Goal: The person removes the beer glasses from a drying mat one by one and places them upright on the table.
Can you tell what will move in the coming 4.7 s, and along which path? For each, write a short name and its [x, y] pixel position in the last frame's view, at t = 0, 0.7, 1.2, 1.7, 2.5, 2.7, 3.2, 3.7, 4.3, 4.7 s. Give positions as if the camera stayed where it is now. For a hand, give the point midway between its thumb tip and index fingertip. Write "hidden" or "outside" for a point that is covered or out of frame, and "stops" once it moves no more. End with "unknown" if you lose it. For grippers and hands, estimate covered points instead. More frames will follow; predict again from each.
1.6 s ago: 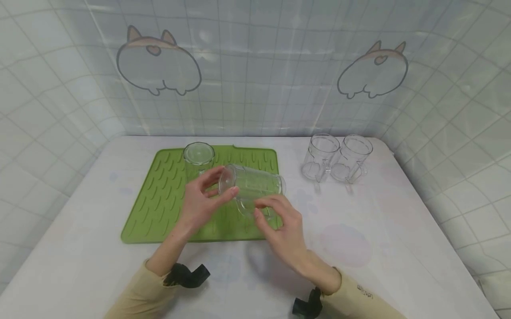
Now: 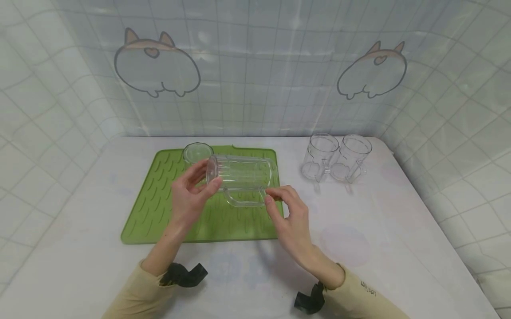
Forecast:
clear glass beer mug: [240, 175] [242, 175] [247, 175] [251, 174] [255, 176] [257, 179] [261, 188] [261, 190] [277, 187] [293, 185]
left hand: [206, 170] [210, 172] [213, 176] [218, 179] [228, 190] [231, 196] [239, 205] [242, 207] [194, 194] [151, 184]
right hand: [259, 197] [257, 200] [263, 197] [268, 194] [276, 188] [277, 192] [272, 198] [268, 206] [282, 205] [298, 203]

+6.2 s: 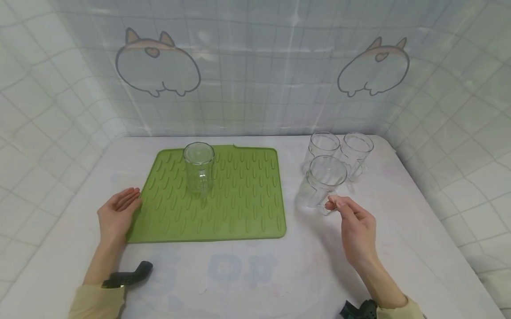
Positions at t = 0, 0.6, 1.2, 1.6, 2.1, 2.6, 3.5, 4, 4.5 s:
clear glass beer mug: [322, 183] [335, 184] [349, 184] [356, 183] [367, 186] [370, 189] stops
right hand: [328, 200] [343, 200] [358, 199] [367, 197] [378, 199] [381, 200] [381, 202] [384, 202] [402, 205]

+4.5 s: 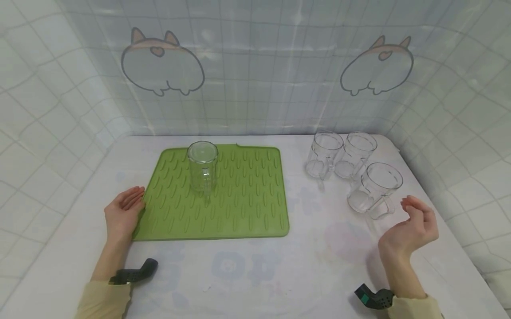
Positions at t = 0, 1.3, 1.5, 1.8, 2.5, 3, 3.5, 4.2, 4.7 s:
right hand: [405, 203] [278, 190] [262, 188] [242, 189] [210, 187] [200, 183] [195, 180] stops

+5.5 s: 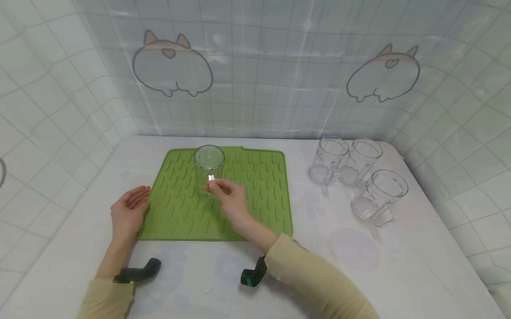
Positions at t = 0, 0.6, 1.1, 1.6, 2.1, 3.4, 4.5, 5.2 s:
clear glass beer mug: [210, 170] [212, 173] [222, 174] [235, 177] [253, 180] [275, 184] [278, 184] [280, 185]
right hand: [199, 185] [202, 188] [213, 187] [225, 191] [243, 193] [261, 207] stops

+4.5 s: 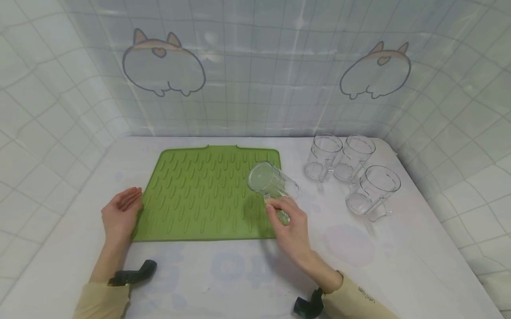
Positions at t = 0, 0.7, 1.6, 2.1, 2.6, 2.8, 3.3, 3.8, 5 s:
clear glass beer mug: [273, 183] [275, 183] [274, 183] [273, 184] [268, 187] [268, 189] [264, 192] [263, 193] [254, 185]
left hand: [128, 195] [137, 189] [199, 184] [228, 189] [239, 188] [240, 188] [236, 188] [236, 189] [223, 180]
right hand: [259, 207] [259, 206] [259, 205] [257, 209] [254, 213] [252, 215] [246, 220] [245, 221] [255, 209]

